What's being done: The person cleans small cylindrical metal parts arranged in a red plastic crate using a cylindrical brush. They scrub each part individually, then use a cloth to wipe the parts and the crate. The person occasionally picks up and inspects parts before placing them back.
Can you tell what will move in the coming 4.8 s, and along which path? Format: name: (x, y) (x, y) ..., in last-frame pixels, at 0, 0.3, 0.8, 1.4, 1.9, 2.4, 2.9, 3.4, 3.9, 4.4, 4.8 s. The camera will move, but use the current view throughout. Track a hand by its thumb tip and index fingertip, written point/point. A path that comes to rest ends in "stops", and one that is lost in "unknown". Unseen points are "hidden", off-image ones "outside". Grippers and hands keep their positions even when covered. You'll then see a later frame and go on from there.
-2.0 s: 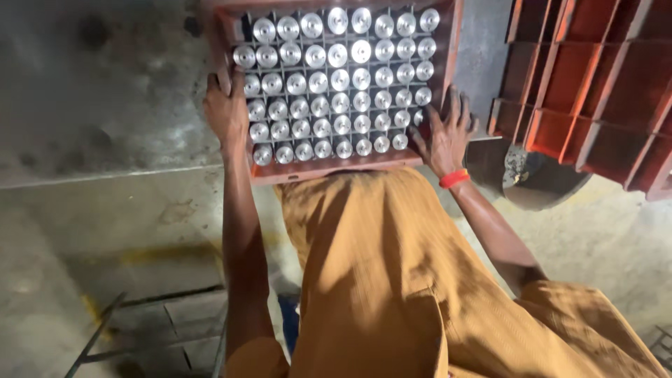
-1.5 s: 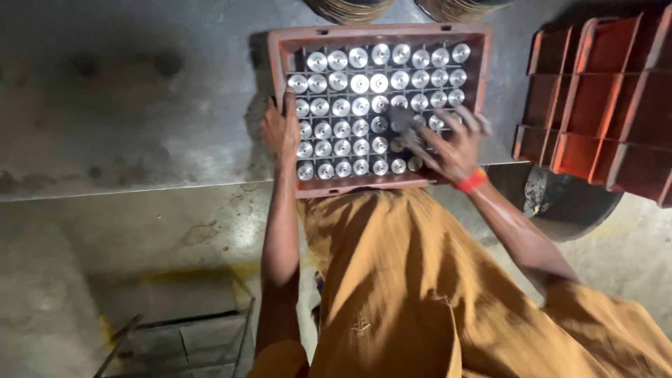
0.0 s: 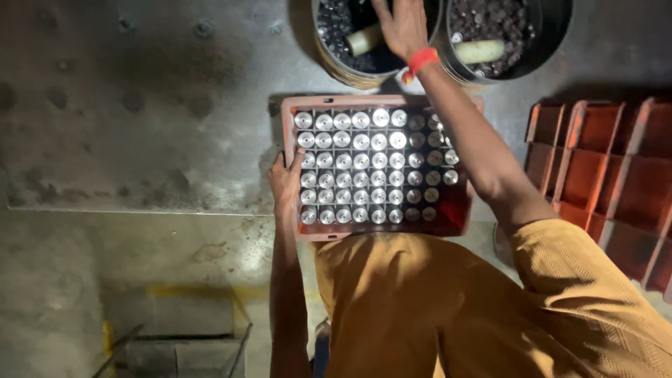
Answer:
handful of small dark parts: hidden hidden hidden (391, 91) (354, 207) (314, 223) (302, 231) (333, 218) (313, 231) (315, 232) (334, 217)
left hand: (303, 146)/(295, 149) (307, 150)/(299, 151) (306, 148)/(300, 154) (291, 152)/(279, 148) (337, 194)/(355, 183) (299, 210)/(310, 211) (289, 225)/(298, 220) (321, 211)/(326, 198) (299, 220)/(307, 214) (300, 221)/(309, 217) (323, 209)/(328, 194)

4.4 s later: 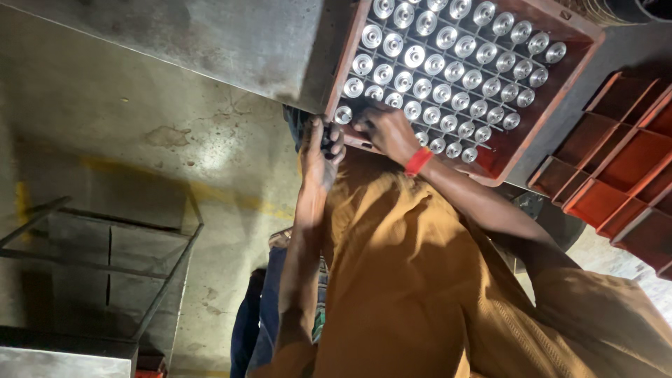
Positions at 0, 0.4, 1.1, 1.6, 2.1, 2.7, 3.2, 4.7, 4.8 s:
handful of small dark parts: (329, 141) (357, 130) (348, 136) (360, 135) (367, 137) (367, 137) (376, 139) (392, 141) (392, 142)
left hand: (316, 122)/(327, 121) (350, 115)/(358, 100) (347, 113)/(355, 108) (367, 115)/(375, 108) (383, 123)/(386, 111) (367, 112)/(371, 118) (383, 118)/(386, 124) (397, 123)/(403, 125) (400, 122)/(404, 126)
right hand: (370, 123)/(362, 118) (369, 121)/(369, 106) (381, 141)/(378, 122) (403, 136)/(402, 125) (399, 144)/(401, 123) (421, 146)/(424, 134) (408, 154)/(408, 135) (440, 166)/(442, 153) (436, 165)/(436, 148)

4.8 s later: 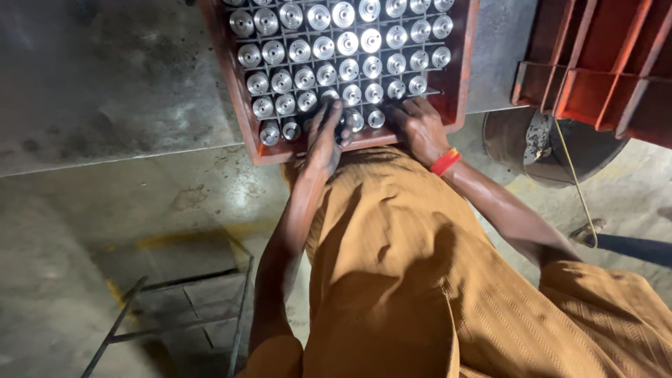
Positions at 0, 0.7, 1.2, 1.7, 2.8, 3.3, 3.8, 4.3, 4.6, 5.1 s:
handful of small dark parts: (341, 128) (350, 122) (347, 124) (351, 123) (347, 123) (358, 120) (347, 120) (377, 119) (342, 118) (341, 114)
left hand: (338, 106)/(346, 106) (349, 101)/(363, 102) (345, 103)/(351, 100) (351, 102)/(358, 100) (343, 100)/(353, 102) (366, 96)/(373, 84) (339, 98)/(347, 98) (375, 94)/(379, 87) (336, 95)/(346, 95) (339, 91)/(346, 90)
right hand: (399, 128)/(390, 112) (424, 110)/(425, 98) (419, 118)/(417, 97) (422, 96)/(423, 84) (442, 75)/(438, 57) (412, 87)/(416, 66) (418, 72)/(415, 60) (384, 119)/(380, 98) (421, 49)/(421, 35) (408, 42)/(415, 21)

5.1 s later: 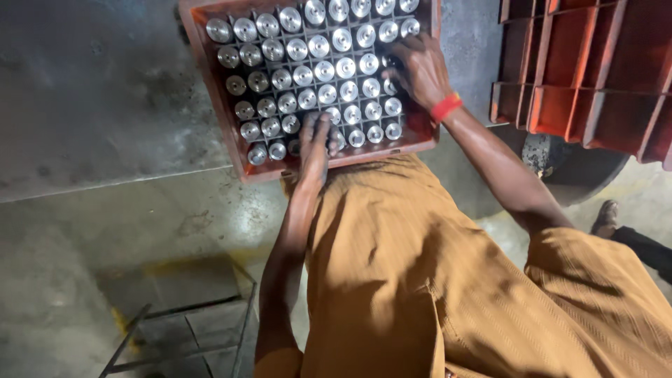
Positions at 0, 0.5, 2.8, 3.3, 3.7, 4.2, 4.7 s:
handful of small dark parts: hidden hidden hidden outside (364, 113) (323, 126) (343, 125)
right hand: (387, 69)/(391, 51) (415, 71)/(410, 57) (418, 60)/(430, 42) (426, 61)/(437, 45) (377, 96)/(373, 87) (393, 39)/(389, 30) (384, 88)/(383, 80)

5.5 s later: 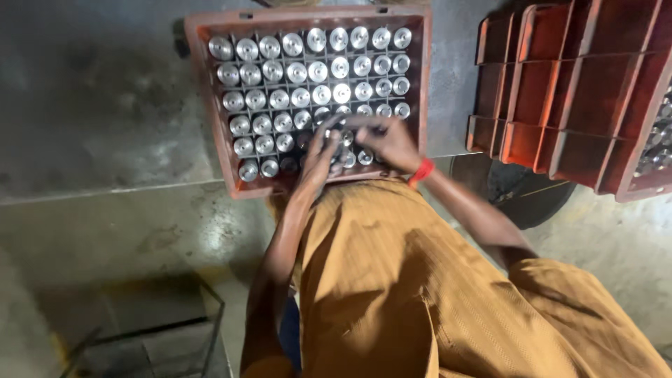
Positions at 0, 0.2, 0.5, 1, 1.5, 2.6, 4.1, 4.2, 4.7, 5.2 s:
handful of small dark parts: (337, 147) (327, 154) (304, 159) (331, 145) (310, 162) (315, 166) (344, 165) (337, 162) (315, 159) (325, 154)
left hand: (334, 132)/(338, 120) (324, 133)/(331, 129) (295, 142)/(305, 143) (327, 135)/(326, 119) (299, 141)/(312, 145) (310, 145)/(317, 145) (334, 136)/(349, 154) (335, 139)/(348, 154) (310, 144)/(317, 140) (330, 141)/(329, 131)
right hand: (359, 125)/(356, 112) (367, 107)/(366, 100) (394, 46)/(385, 34) (347, 124)/(341, 113) (412, 40)/(405, 35) (379, 148)/(368, 134) (345, 148)/(344, 139) (354, 132)/(354, 127) (373, 97)/(367, 90) (355, 105)/(354, 99)

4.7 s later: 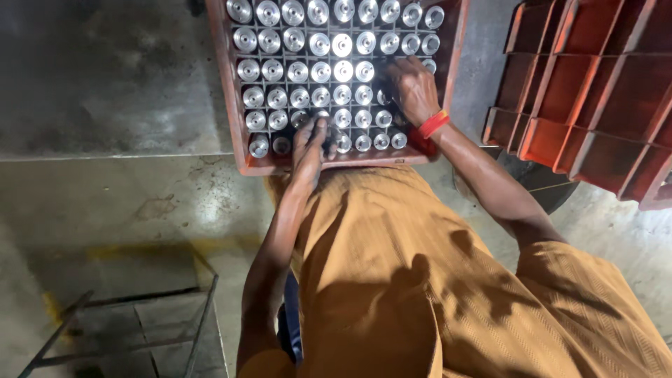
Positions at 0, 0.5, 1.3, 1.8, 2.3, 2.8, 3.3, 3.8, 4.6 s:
handful of small dark parts: hidden hidden hidden hidden hidden (312, 18) (354, 152) (310, 131) (338, 135)
left hand: (323, 123)/(330, 120) (345, 121)/(344, 111) outside unknown
right hand: (393, 79)/(388, 71) (375, 86)/(373, 80) (428, 57)/(435, 39) (417, 79)/(425, 62) (399, 80)/(410, 54) (399, 66)/(407, 47) (365, 134)/(363, 125) (415, 27)/(414, 13) (350, 149)/(345, 128)

